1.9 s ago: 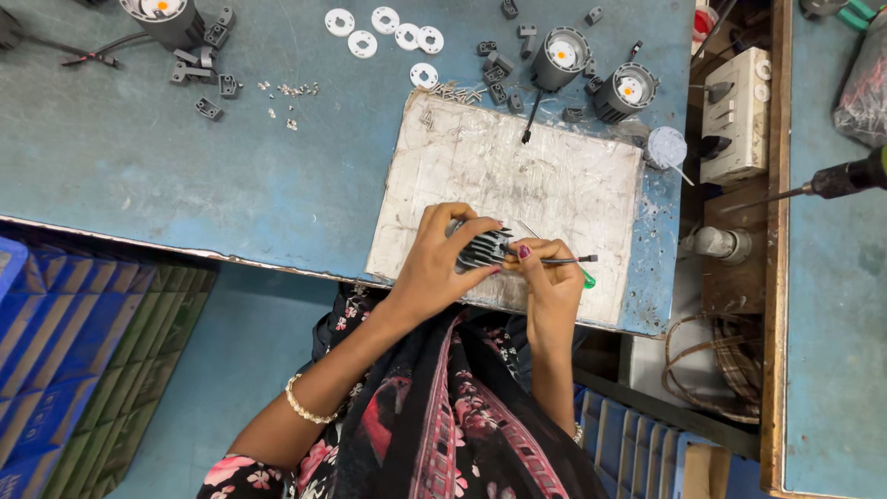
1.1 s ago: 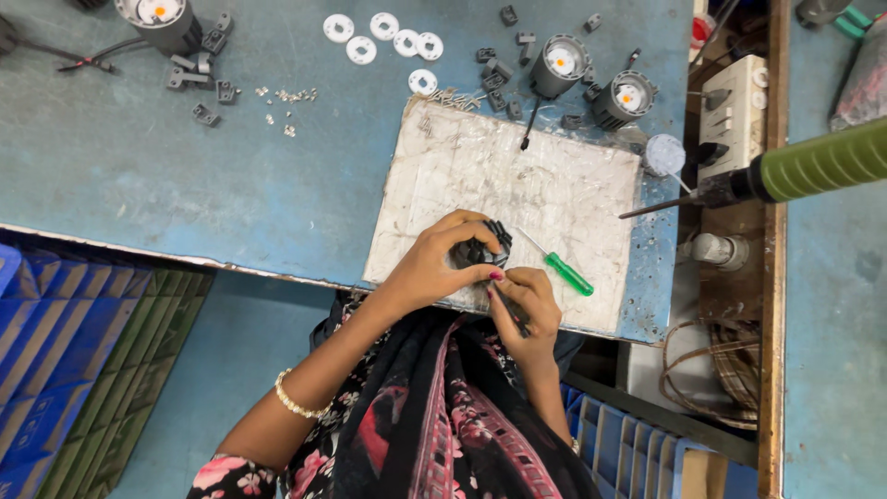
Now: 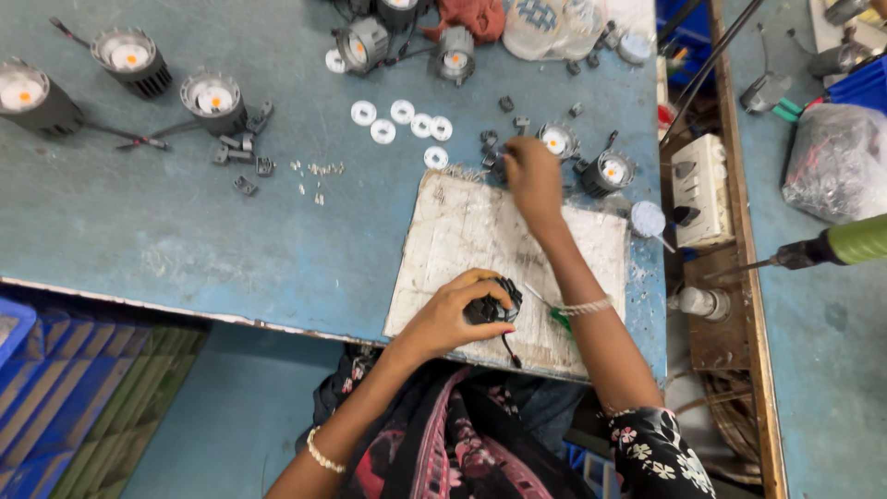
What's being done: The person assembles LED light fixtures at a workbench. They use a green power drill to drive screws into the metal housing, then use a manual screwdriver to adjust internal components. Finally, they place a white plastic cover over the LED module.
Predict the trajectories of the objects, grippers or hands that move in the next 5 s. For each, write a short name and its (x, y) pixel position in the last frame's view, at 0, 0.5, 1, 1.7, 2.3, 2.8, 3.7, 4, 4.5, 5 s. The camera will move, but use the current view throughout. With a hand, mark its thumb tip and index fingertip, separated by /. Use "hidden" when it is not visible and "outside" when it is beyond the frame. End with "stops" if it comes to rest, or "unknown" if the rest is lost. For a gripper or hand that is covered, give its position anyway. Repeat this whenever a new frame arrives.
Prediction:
small grey bracket: (504, 152) (516, 293) (503, 302) (502, 301) (504, 304) (506, 299) (504, 301) (506, 302) (504, 301) (498, 298)
small silver screw: hidden hidden hidden hidden hidden (466, 209) (513, 299) (510, 298) hidden hidden
small silver screw: hidden hidden hidden hidden hidden hidden hidden hidden (456, 203) (501, 294)
left hand: (509, 331)/(504, 307) (513, 325)/(509, 294) (519, 319)/(498, 282) (510, 316)/(499, 282) (505, 313)/(500, 297) (504, 310)/(499, 294) (507, 312)/(501, 296) (507, 314)/(501, 298) (505, 311)/(500, 296) (502, 309)/(494, 293)
right hand: (503, 153)/(509, 139) (529, 305)/(525, 289) (519, 306)/(517, 299) (525, 305)/(522, 301) (518, 287)/(510, 280) (469, 209)/(469, 204) (519, 304)/(518, 292) (523, 274)/(517, 267) (459, 206)/(459, 201) (510, 300)/(506, 289)

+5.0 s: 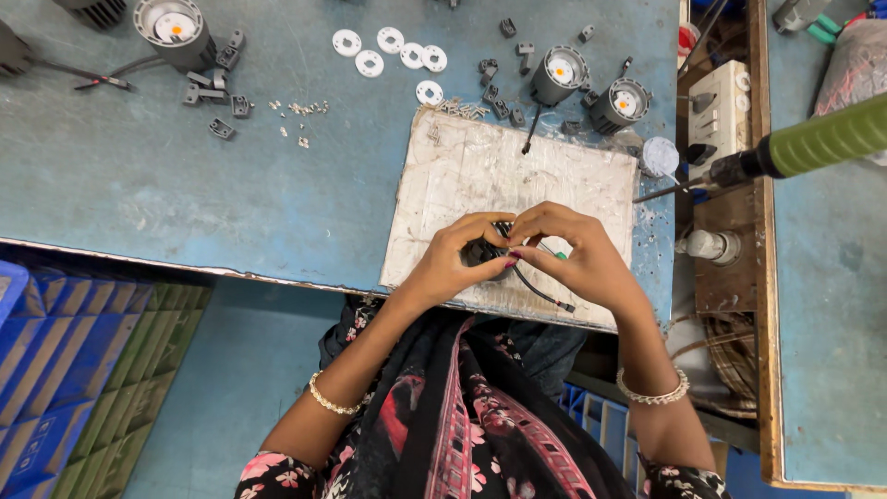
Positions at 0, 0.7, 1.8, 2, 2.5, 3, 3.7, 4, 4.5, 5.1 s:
grey finned LED housing with black cable: (489, 248) (490, 259) (520, 247) stops
green power drill: (814, 144) hidden (817, 197) (767, 178) (744, 141) (716, 135) (695, 138) (695, 137) (699, 128) (721, 118)
small grey bracket: (504, 252) hidden (534, 251) stops
left hand: (508, 264)/(500, 247) (514, 274)/(504, 256) (532, 262)/(528, 246) (529, 263)/(526, 248) (535, 267)/(532, 251) (536, 269)/(533, 251) (535, 271)/(534, 251) (534, 269)/(532, 249) (536, 273)/(534, 254) (533, 267)/(527, 251)
right hand: (517, 254)/(513, 243) (525, 268)/(510, 250) outside outside/(823, 156) (878, 131)/(745, 129) (832, 162)/(700, 117) (812, 163)/(680, 120) (845, 170)/(680, 144) (816, 159)/(661, 118) outside/(702, 128)

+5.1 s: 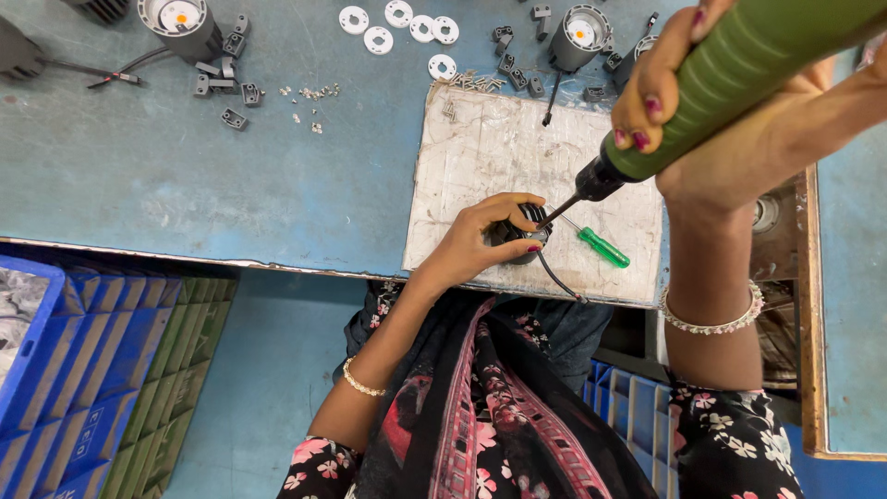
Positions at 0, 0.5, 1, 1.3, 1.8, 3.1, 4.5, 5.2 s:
green power drill: (728, 72) (709, 72) (700, 71) (703, 72) (701, 80) (724, 154) (775, 103) (793, 89)
left hand: (534, 249)/(528, 233) (535, 250)/(525, 233) (535, 251)/(525, 234) (536, 251)/(527, 232) (538, 266)/(540, 189) (541, 267)/(542, 189) (544, 262)/(538, 179) (545, 258)/(532, 191)
right hand: outside/(706, 86) (872, 104)/(663, 82) outside/(669, 81) outside/(674, 71) (637, 52)/(658, 69) (632, 140)/(652, 139) (683, 91)/(707, 99) (714, 104)/(714, 117)

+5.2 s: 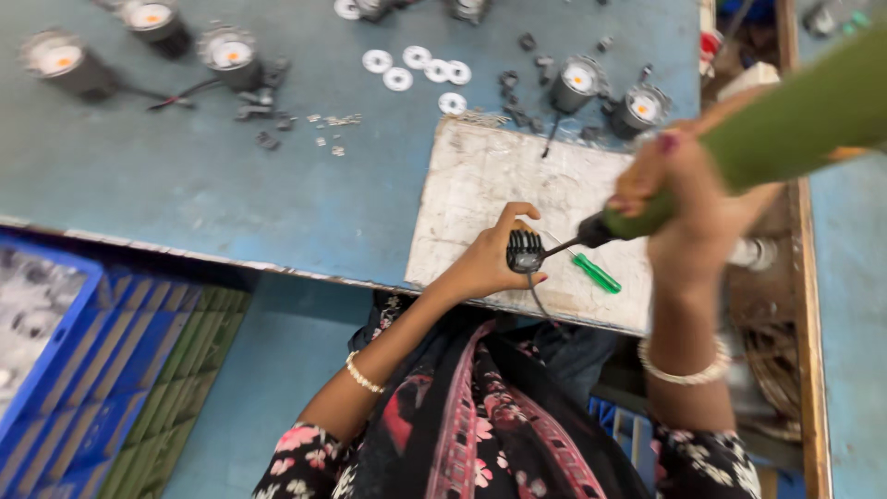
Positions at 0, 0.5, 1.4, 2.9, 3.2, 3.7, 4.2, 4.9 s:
grey finned LED housing with black cable: (524, 251) (273, 172) (153, 105) stops
grey finned LED housing with black cable: (575, 85) (575, 85) (575, 85) (575, 85) (579, 95) (597, 205) (530, 284) (535, 283)
green power drill: (762, 139) (805, 144) stops
left hand: (542, 277)/(534, 214) (261, 125)/(279, 141) (219, 55)/(179, 10) (603, 132)/(597, 82) (570, 124)/(555, 76) (561, 243)/(569, 182) (524, 322)/(512, 268) (506, 319)/(524, 284)
right hand: (691, 144)/(691, 156) (846, 295)/outside (535, 298)/(561, 276) (551, 270)/(561, 260) (553, 267)/(562, 259) (553, 268)/(563, 259) (536, 320)/(546, 274) (516, 326)/(533, 269)

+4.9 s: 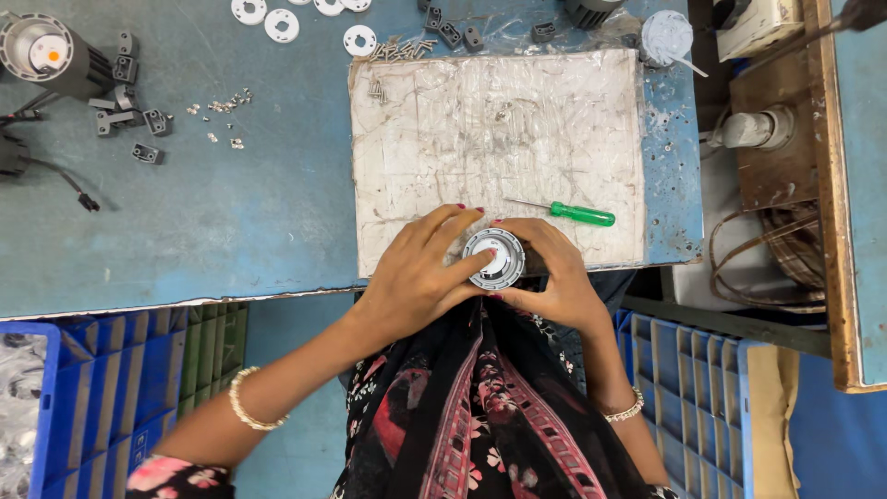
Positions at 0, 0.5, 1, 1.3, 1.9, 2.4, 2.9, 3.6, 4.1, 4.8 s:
left hand: (478, 293)/(488, 252) (475, 294)/(483, 258) (482, 293)/(487, 253) (483, 293)/(483, 251) (471, 294)/(481, 255) (473, 295)/(480, 258) (477, 292)/(483, 252) (462, 283)/(468, 257) (462, 289)/(483, 261) (464, 285)/(472, 258)

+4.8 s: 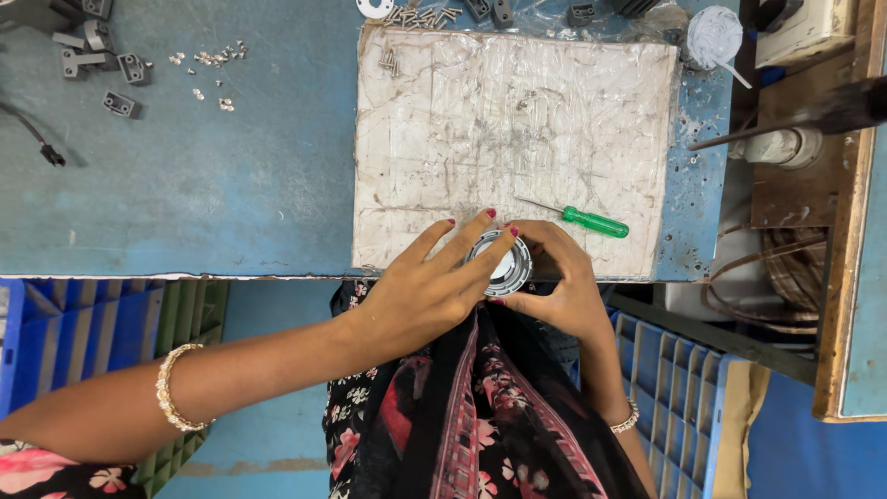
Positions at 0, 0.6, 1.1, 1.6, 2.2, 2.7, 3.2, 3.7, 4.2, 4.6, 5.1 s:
green power drill: (856, 107) (856, 107) (856, 107) outside (782, 233) (658, 318) (603, 334) (689, 286) (886, 175) outside outside
left hand: (472, 288)/(484, 259) (483, 298)/(500, 248) (495, 288)/(477, 198) (496, 292)/(486, 200) (495, 295)/(488, 203) (497, 290)/(480, 193) (500, 289)/(480, 200) (499, 285)/(479, 200) (496, 285)/(487, 219) (487, 295)/(501, 255) (479, 290)/(524, 252)
right hand: (497, 299)/(512, 230) (495, 295)/(513, 226) (801, 213)/(854, 181) outside outside/(878, 187) outside/(695, 186) outside/(673, 174) outside/(682, 177) outside outside outside/(880, 164)

